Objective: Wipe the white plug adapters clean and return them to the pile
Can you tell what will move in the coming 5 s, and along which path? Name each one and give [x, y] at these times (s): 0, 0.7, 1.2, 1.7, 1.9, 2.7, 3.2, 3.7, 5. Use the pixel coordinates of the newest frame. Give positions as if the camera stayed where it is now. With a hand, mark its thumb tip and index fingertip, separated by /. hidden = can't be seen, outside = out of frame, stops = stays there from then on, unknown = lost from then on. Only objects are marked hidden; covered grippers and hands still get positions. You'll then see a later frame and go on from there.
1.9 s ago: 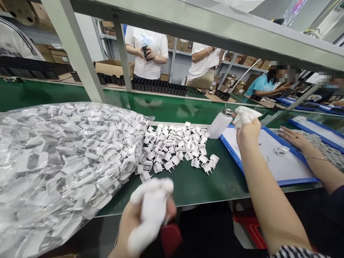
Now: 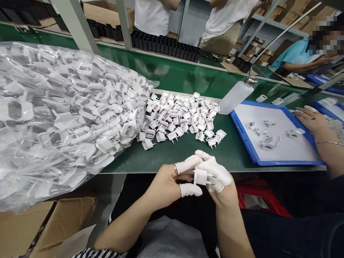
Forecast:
white wiping cloth: [215, 172] [240, 177] [222, 192] [228, 183] [231, 178] [239, 177] [220, 195] hidden [268, 201]
white plug adapter: [201, 177] [197, 177] [195, 178] [198, 176] [197, 177] [204, 186] [203, 187] [201, 186] hidden
left hand: [204, 194]/[204, 158] [199, 195]/[201, 164] [198, 193]/[199, 165] [202, 188]/[199, 165] [201, 191]/[200, 165] [207, 200]/[206, 174] [207, 203]/[207, 178] [208, 202]/[205, 177] [220, 118]/[217, 115]
right hand: [210, 174]/[202, 159] [228, 171]/[226, 163] [206, 189]/[199, 174] unknown

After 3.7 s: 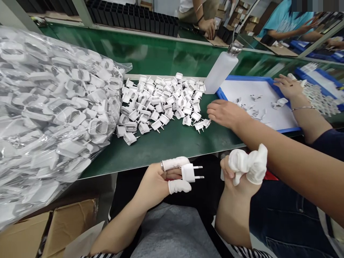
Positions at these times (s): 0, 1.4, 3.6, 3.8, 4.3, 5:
white wiping cloth: hidden [255, 175] [219, 118] [214, 127] [241, 141] [256, 152]
white plug adapter: hidden hidden hidden hidden [207, 106] [232, 109]
left hand: [196, 187]/[192, 162] [204, 98]/[201, 95] [218, 90]/[223, 102] [198, 86]/[212, 99] [202, 79]/[219, 91] [241, 130]/[233, 92]

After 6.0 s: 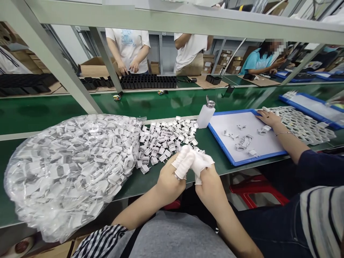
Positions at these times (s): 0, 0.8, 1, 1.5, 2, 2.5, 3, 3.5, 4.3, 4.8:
white wiping cloth: [200, 163] [217, 164] [216, 170] [200, 170] [225, 182] [203, 172] [209, 178] [245, 186] [213, 174] [213, 167]
white plug adapter: hidden [191, 165] [192, 168] [189, 171] [188, 170] [185, 174] [194, 171] [212, 151] hidden hidden
left hand: [185, 165]/[196, 155] [185, 167]/[189, 161] [185, 171]/[189, 164] [191, 171]/[193, 160] [183, 174]/[189, 158] [186, 185]/[190, 162] [195, 176]/[198, 160] [216, 155]/[213, 148] [190, 141]/[188, 139] [192, 142]/[191, 139]
right hand: [200, 171]/[185, 158] [211, 167]/[206, 157] [204, 177]/[197, 170] [210, 168]/[208, 180] [224, 173]/[215, 180] [197, 182]/[192, 179] [201, 174]/[201, 169] [244, 177]/[241, 179] [221, 166]/[211, 163] [220, 167]/[211, 166]

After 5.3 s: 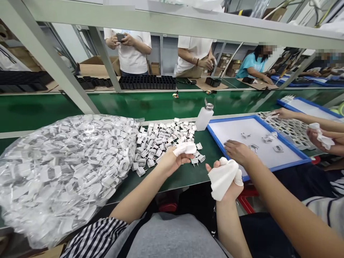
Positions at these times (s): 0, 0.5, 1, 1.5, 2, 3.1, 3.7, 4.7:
white wiping cloth: [212, 169] [214, 168] [196, 173] [200, 175] hidden [197, 183] [197, 182] [194, 173]
white plug adapter: [190, 149] [188, 157] [183, 169] [185, 172] [188, 175] [184, 174] [194, 170] [185, 169]
left hand: [187, 144]/[193, 146] [186, 150]/[189, 158] [188, 174]/[190, 167] [194, 169]/[192, 164] [186, 179]/[190, 169] [187, 176]/[186, 165] [188, 172]/[190, 168] [191, 174]/[189, 163]

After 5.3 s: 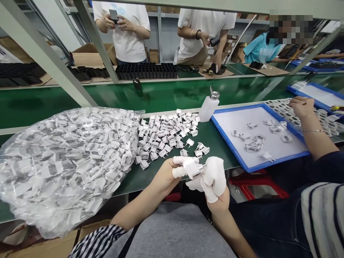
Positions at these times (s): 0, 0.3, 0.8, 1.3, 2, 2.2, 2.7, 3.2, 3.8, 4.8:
white wiping cloth: [212, 177] [192, 175] [204, 175] [215, 177] [224, 179] [225, 173] [208, 174] [198, 182] [214, 182] [230, 175]
white plug adapter: [192, 168] [191, 169] [190, 170] [190, 170] [188, 179] [182, 179] [176, 176] [181, 177] [186, 174] hidden
left hand: [192, 169]/[194, 161] [185, 165]/[192, 157] [184, 168]/[193, 161] [182, 165]/[190, 158] [183, 176]/[192, 170] [182, 176]/[183, 170] [183, 176]/[183, 168] [190, 178]/[190, 177] [192, 172]/[193, 166] [248, 145]/[242, 152]
right hand: [201, 179]/[202, 171] [196, 179]/[183, 169] [196, 175]/[190, 160] [210, 176]/[203, 174] [216, 177]/[209, 180] [210, 171]/[208, 167] [204, 170]/[201, 174] [193, 185]/[189, 184] [205, 180]/[201, 175] [258, 140]/[257, 148]

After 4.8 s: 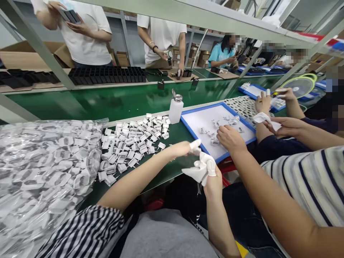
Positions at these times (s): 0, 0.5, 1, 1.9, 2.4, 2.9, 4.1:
white wiping cloth: [199, 170] [172, 164] [167, 173] [158, 181] [148, 199] [142, 199] [158, 180]
left hand: [204, 142]/[202, 148] [169, 162]/[172, 156] [159, 162]/[164, 161] [165, 169]/[172, 163] [144, 187]/[154, 178] [136, 192]/[150, 176] [158, 184]/[163, 179]
right hand: [217, 135]/[217, 141] [164, 139]/[164, 140] unknown

